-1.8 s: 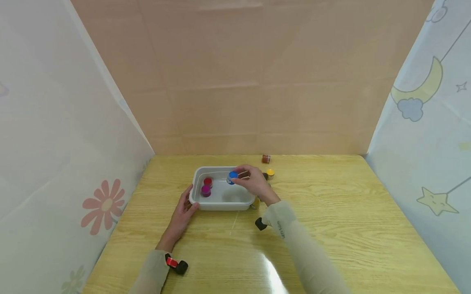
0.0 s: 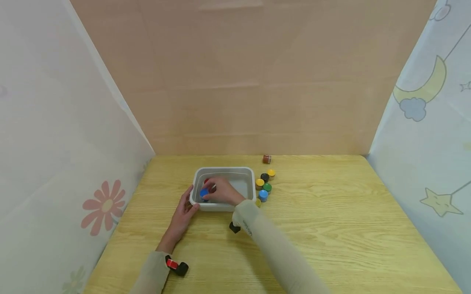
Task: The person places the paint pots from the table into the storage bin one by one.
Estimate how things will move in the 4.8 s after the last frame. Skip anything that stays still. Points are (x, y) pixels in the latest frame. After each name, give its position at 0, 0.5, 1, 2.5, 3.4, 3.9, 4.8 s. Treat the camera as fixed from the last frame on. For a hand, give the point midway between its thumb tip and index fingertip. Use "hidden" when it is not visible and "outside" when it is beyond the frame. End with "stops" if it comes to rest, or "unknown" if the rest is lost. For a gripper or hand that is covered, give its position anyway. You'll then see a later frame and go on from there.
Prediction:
right hand: (205, 195) (205, 198) (206, 199) (211, 195) (236, 183) (258, 177) (275, 170)

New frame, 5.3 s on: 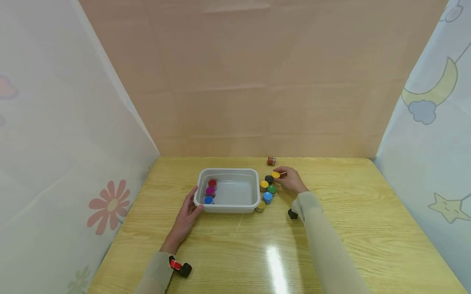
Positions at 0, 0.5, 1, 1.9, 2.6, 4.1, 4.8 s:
paint pot with yellow lid: (276, 176) (278, 176) (278, 171) (268, 168) (264, 167) (255, 170) (237, 174)
right hand: (278, 176) (280, 176) (280, 170) (270, 168) (265, 167) (253, 169) (238, 174)

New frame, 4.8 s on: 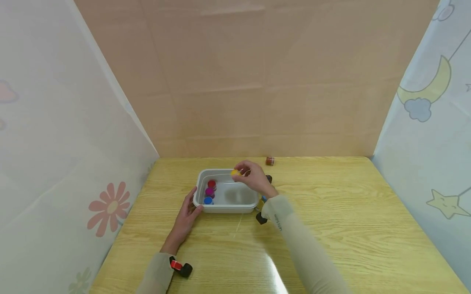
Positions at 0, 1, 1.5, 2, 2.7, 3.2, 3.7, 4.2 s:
paint pot with yellow lid: (235, 174) (223, 179) (223, 181) (221, 184) stops
right hand: (237, 175) (222, 179) (222, 182) stops

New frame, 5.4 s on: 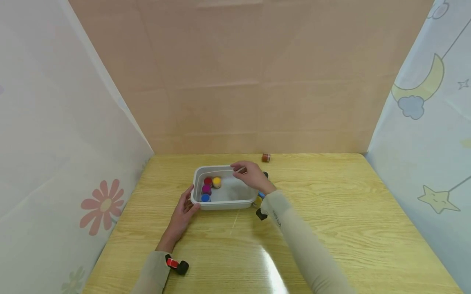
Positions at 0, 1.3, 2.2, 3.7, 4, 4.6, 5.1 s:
paint pot with green lid: (267, 186) (267, 186) (267, 186) (272, 178) (272, 177) (272, 176) (270, 174)
right hand: (235, 171) (272, 176) (270, 187) (276, 176) (276, 175) stops

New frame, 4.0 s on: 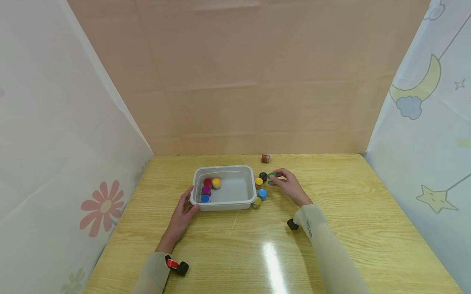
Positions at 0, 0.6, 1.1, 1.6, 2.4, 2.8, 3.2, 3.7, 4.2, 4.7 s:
paint pot with green lid: (272, 178) (272, 176) (269, 174) (267, 174) (257, 172) (249, 172) (237, 174) (226, 176) (221, 177) (217, 181)
right hand: (275, 176) (275, 174) (273, 173) (269, 173) (259, 172) (251, 172) (239, 174) (227, 176) (221, 177) (219, 181)

